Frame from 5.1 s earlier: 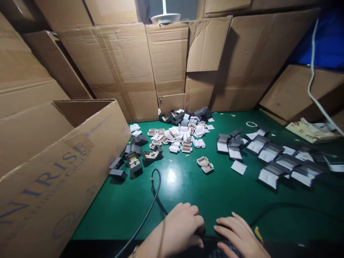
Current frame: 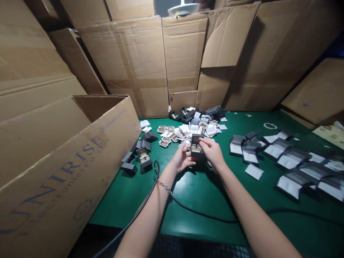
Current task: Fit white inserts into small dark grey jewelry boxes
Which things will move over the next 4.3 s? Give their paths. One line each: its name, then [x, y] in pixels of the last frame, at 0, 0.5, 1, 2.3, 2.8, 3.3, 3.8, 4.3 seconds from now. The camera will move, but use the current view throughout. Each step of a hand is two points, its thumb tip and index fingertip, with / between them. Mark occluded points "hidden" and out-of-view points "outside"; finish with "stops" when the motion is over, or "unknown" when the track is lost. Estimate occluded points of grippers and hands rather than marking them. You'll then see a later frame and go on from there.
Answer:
dark grey hinged jewelry box: [197, 147] [188, 147] [172, 142] [170, 140] [183, 144] [186, 144] [188, 146] [187, 147]
white lid liner insert: hidden hidden hidden hidden [201, 143] [200, 147] [192, 147] [195, 149]
left hand: [188, 142]/[195, 147] [192, 148]/[188, 143] [170, 140]/[168, 140] [168, 139]/[171, 138] [180, 140]/[187, 141] [181, 141]/[191, 143] [182, 140]/[192, 138] [180, 139]/[191, 139]
right hand: [199, 140]/[196, 139] [201, 146]/[195, 144] [202, 150]/[198, 146] [195, 145]/[188, 140] [203, 144]/[206, 140] [200, 144]/[202, 144] [195, 148]/[191, 146] [198, 146]/[195, 145]

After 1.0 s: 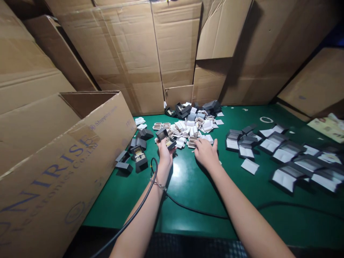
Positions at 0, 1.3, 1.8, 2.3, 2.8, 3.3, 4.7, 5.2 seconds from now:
dark grey hinged jewelry box: [167, 140] [165, 138] [178, 141] [181, 142] [183, 143] [182, 144] [189, 144] [180, 140]
white lid liner insert: hidden hidden [197, 140] [195, 143] [187, 144] [190, 147] hidden [179, 143]
left hand: [165, 138]/[164, 137] [163, 136]/[166, 136] [175, 137]/[183, 138] [176, 138]/[186, 140] [177, 137]/[187, 135] [175, 136]/[187, 136] [180, 140]/[186, 137] [181, 142]/[182, 138]
right hand: [198, 147]/[194, 142] [191, 142]/[184, 137] [199, 141]/[202, 137] [196, 141]/[198, 141] [191, 145]/[186, 144] [194, 144]/[190, 142] [187, 150]/[184, 151] [182, 154]/[180, 149]

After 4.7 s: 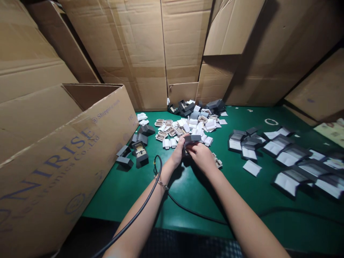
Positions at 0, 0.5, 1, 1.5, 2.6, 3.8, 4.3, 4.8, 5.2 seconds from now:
dark grey hinged jewelry box: [191, 142] [183, 137] [185, 137] [183, 138] [180, 139] [189, 143] [186, 145] stops
white lid liner insert: hidden [182, 141] [188, 141] [185, 141] hidden [189, 143] [186, 143] [185, 145] hidden
left hand: [183, 137]/[189, 135] [183, 139]/[185, 136] [191, 143]/[190, 140] unknown
right hand: [189, 149]/[186, 149] [184, 152]/[181, 147] [192, 150]/[186, 150] [189, 152]/[183, 149] [186, 146]/[186, 136] [192, 148]/[190, 139] [191, 149]/[188, 140] stops

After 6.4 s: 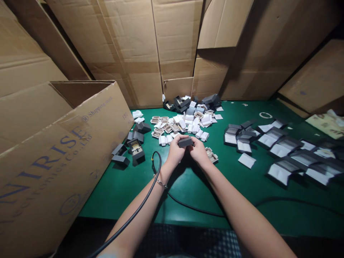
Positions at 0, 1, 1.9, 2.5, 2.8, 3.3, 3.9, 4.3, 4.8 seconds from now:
dark grey hinged jewelry box: [185, 143] [185, 142] [177, 138] [165, 136] [161, 136] [171, 135] [176, 137] [177, 136] [179, 137]
white lid liner insert: hidden hidden [177, 138] [167, 135] [163, 136] [171, 135] [176, 136] hidden hidden
white tray insert with brown interior: hidden hidden hidden [183, 144] [183, 144] [185, 142] [203, 133] [198, 133] [194, 134]
left hand: [187, 144]/[188, 139] [185, 147]/[186, 137] [181, 143]/[179, 135] [167, 134]/[165, 133] [161, 133]/[160, 133] [167, 130]/[169, 127] [179, 136]/[177, 131] [181, 135]/[182, 133] [182, 136]/[183, 133]
right hand: [187, 145]/[183, 140] [188, 145]/[183, 140] [178, 149]/[180, 134] [195, 141]/[189, 136] [183, 149]/[183, 136] [185, 145]/[184, 131] [197, 135]/[211, 123] [195, 137]/[206, 122] [192, 138]/[196, 125]

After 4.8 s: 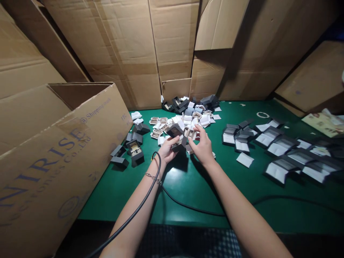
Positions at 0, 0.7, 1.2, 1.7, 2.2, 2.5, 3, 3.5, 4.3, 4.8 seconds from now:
dark grey hinged jewelry box: [177, 138] [180, 137] [182, 140] [181, 141] [180, 140] [180, 139] [180, 142] [180, 142] [188, 154] [184, 144]
left hand: [180, 136]/[181, 134] [182, 138]/[183, 137] [184, 141]/[185, 140] [183, 141]/[184, 140] [181, 140]/[184, 138] [181, 140]/[185, 137] [184, 143]/[187, 133] [183, 143]/[187, 133] [191, 154]/[195, 142] [188, 144]/[188, 134]
right hand: [191, 138]/[194, 125] [189, 138]/[199, 122] [192, 136]/[190, 131] [188, 140]/[185, 129] [188, 138]/[184, 130] [189, 138]/[192, 127] [187, 142]/[193, 125] [187, 141]/[190, 126] [189, 135]/[193, 131] [196, 131]/[199, 127]

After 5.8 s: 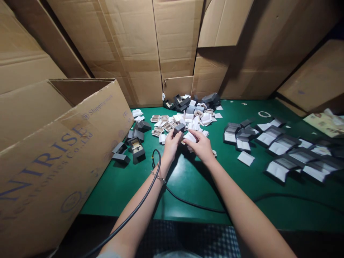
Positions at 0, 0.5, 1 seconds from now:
dark grey hinged jewelry box: [181, 134] [185, 136] [187, 137]
left hand: [182, 131]/[182, 129] [188, 137]/[184, 129] [190, 139]/[186, 130]
right hand: [184, 139]/[186, 130] [186, 142]/[185, 139] [189, 142]/[187, 140]

